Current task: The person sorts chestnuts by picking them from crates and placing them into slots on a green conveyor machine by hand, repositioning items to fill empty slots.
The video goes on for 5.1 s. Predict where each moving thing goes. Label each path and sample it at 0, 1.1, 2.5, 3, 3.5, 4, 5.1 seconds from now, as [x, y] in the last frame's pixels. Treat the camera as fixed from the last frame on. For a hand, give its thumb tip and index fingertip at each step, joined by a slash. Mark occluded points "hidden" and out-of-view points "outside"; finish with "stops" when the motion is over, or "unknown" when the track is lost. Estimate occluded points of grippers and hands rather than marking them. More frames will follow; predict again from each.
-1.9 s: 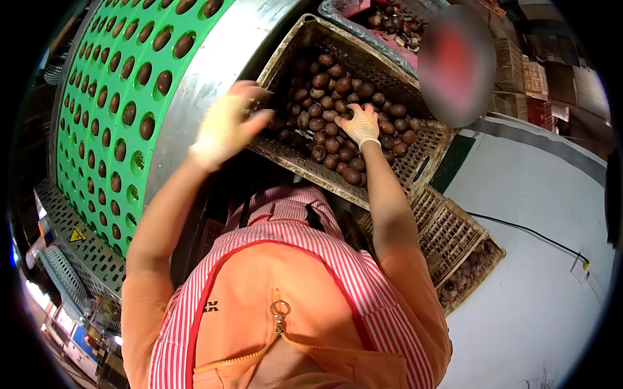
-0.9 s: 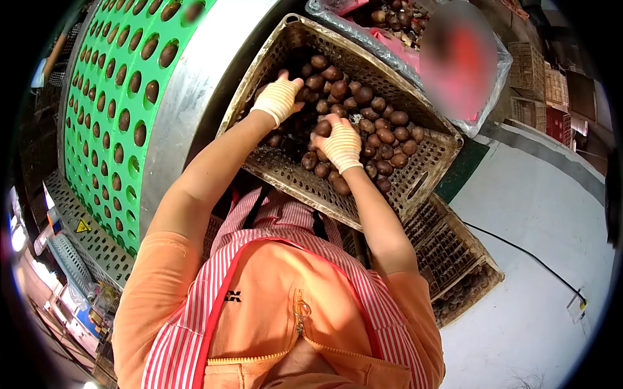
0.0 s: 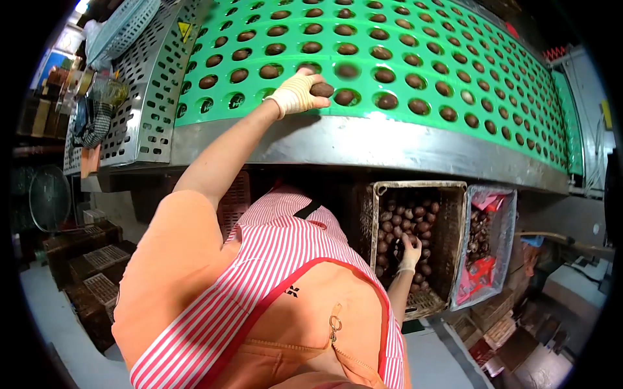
handful of brown chestnuts: [317, 88] [244, 104] [283, 65] [229, 10] hidden hidden hidden
handful of brown chestnuts: [407, 244] [261, 101] hidden hidden hidden hidden hidden
left hand: [328, 107]/[324, 85] [246, 108]/[246, 85] [284, 72]/[296, 62] [230, 7]/[229, 7] [242, 5]/outside [382, 134]/[394, 120] [441, 206]/[440, 196]
right hand: [405, 234]/[413, 234] [247, 118]/[258, 90] [282, 65]/[300, 53] [330, 100]/[345, 87] [325, 103]/[339, 89] [415, 217]/[420, 216] [434, 267]/[429, 267]

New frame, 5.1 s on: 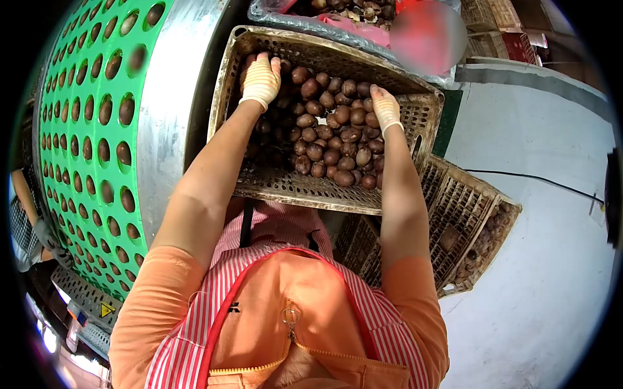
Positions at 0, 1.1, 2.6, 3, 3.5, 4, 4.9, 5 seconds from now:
large handful of brown chestnuts: hidden hidden [317, 141] [317, 155] [309, 152] [307, 146] [116, 181] [107, 176]
left hand: [276, 59]/[265, 56] [304, 65]/[284, 63] [308, 151]/[309, 121] [313, 148]/[300, 127] [299, 170]/[295, 139] [301, 140]/[289, 116] [99, 189]/[94, 181] [97, 201]/[91, 191]
right hand: [373, 84]/[372, 85] [348, 91]/[365, 85] [316, 158]/[311, 124] [320, 139]/[315, 135] [303, 139]/[295, 136] [300, 144]/[294, 135] [91, 217]/[90, 186] [93, 200]/[88, 173]

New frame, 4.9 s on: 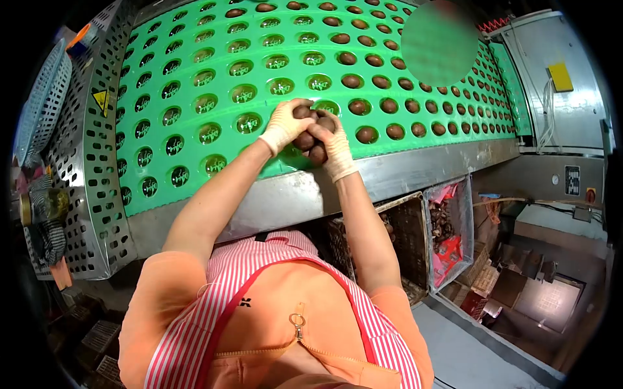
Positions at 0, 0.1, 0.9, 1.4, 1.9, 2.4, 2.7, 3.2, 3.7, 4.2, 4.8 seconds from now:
large handful of brown chestnuts: [311, 131] [309, 115] [296, 65] [321, 94] [321, 94] [321, 94] [321, 94] hidden hidden hidden hidden
handful of brown chestnuts: hidden hidden hidden hidden hidden hidden hidden hidden hidden [370, 265] [385, 278]
left hand: [315, 119]/[312, 105] [302, 116]/[301, 101] [282, 49]/[278, 44] [299, 102]/[304, 83] [306, 150]/[312, 136] [280, 56]/[289, 45] [308, 64]/[311, 53] [328, 112]/[345, 97] [371, 168]/[377, 148] [364, 256]/[373, 241] [350, 262]/[362, 245]
right hand: [312, 124]/[320, 110] [309, 114]/[322, 100] [299, 53]/[318, 40] [340, 95]/[348, 87] [357, 155]/[365, 145] [340, 160]/[351, 149] [342, 160]/[353, 149] [344, 160]/[356, 151] [401, 254]/[402, 250] [365, 264]/[373, 261] [386, 277]/[392, 268]

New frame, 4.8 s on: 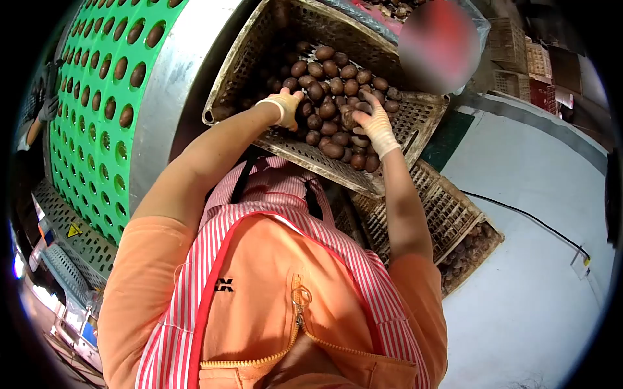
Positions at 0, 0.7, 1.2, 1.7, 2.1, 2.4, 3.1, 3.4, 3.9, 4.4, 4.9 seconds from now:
handful of brown chestnuts: [296, 107] [287, 114] [292, 108] [170, 130] [116, 157] [106, 143] [120, 116] [120, 116] hidden hidden hidden
handful of brown chestnuts: [358, 114] [356, 116] [343, 120] [290, 109] [83, 155] [88, 143] hidden hidden hidden hidden hidden
rough dark chestnut: hidden hidden hidden hidden hidden hidden [86, 143] [108, 124] [374, 72] hidden hidden
left hand: [294, 129]/[299, 97] [290, 140]/[286, 115] [289, 129]/[290, 113] [123, 181]/[134, 148] [100, 185]/[94, 179] [88, 173]/[82, 168] [109, 167]/[98, 153] [126, 154]/[119, 143] [181, 129]/[177, 110] [288, 131]/[295, 111] [268, 132]/[273, 113]
right hand: [353, 113]/[361, 94] [352, 116]/[359, 107] [329, 113]/[336, 105] [278, 86]/[273, 82] [93, 160]/[78, 151] [96, 148]/[84, 144] [81, 136]/[86, 138] [106, 113]/[109, 120] [371, 70]/[383, 59] [345, 103]/[346, 100] [311, 108]/[316, 85]

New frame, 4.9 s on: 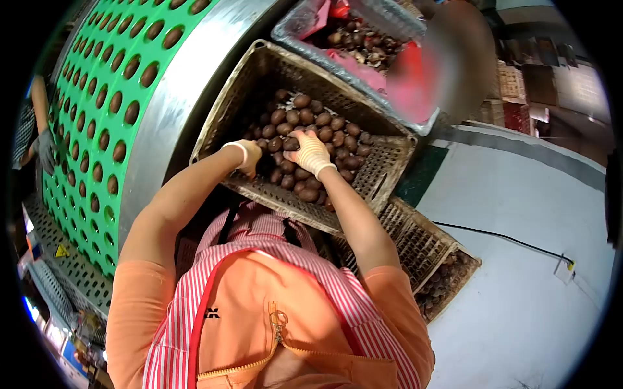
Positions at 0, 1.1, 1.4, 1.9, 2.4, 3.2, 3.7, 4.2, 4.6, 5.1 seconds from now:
handful of brown chestnuts: [259, 159] [258, 158] [266, 163] [99, 213] [102, 238] [81, 216] [94, 222] [101, 196] [88, 160] hidden
handful of brown chestnuts: [293, 144] [302, 169] [283, 161] [294, 147] [90, 211] [61, 202] hidden hidden hidden hidden
left hand: [248, 178]/[253, 159] [264, 172]/[263, 162] [266, 182]/[269, 169] [105, 222]/[104, 198] [110, 244]/[102, 239] [86, 220]/[80, 215] [97, 224]/[92, 219] [106, 200]/[102, 196] [101, 168]/[99, 156] [273, 81]/[281, 68]
right hand: [288, 156]/[293, 134] [296, 176]/[294, 153] [284, 185]/[278, 162] [288, 149]/[289, 148] [99, 222]/[87, 210] [63, 204]/[55, 207] [62, 175]/[57, 173] [121, 157]/[120, 144] [194, 151]/[190, 135] [317, 152]/[330, 140]

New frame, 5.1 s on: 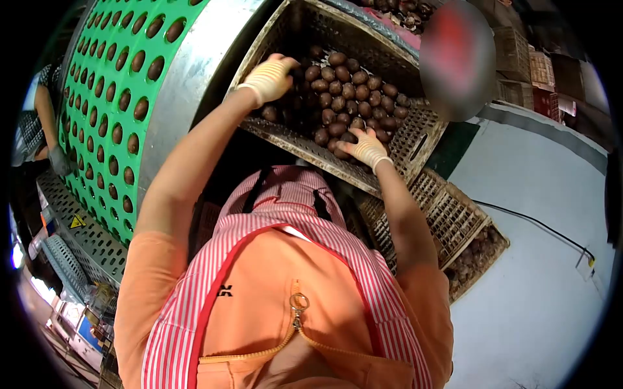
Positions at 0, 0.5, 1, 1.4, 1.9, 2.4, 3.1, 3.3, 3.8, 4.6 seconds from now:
handful of brown chestnuts: hidden [320, 69] [309, 74] [303, 73] [81, 228] [102, 235] [88, 231] [88, 231] hidden hidden
handful of brown chestnuts: [349, 141] [344, 135] [335, 141] [363, 116] [155, 120] [104, 171] [74, 184] [86, 166] [96, 164] hidden
left hand: [288, 79]/[295, 64] [305, 95]/[322, 77] [311, 88]/[307, 75] [316, 92]/[319, 79] [112, 177]/[114, 150] [118, 217]/[107, 210] [115, 207]/[105, 207] [125, 216]/[118, 216] [122, 228]/[113, 225] [152, 214]/[151, 204]
right hand: [339, 145]/[352, 130] [333, 151]/[337, 133] [331, 153]/[325, 138] [360, 102]/[355, 94] [149, 115]/[152, 95] [92, 172]/[100, 149] [73, 190]/[71, 179] [86, 171]/[83, 164] [101, 164]/[90, 161] [198, 197]/[193, 191]

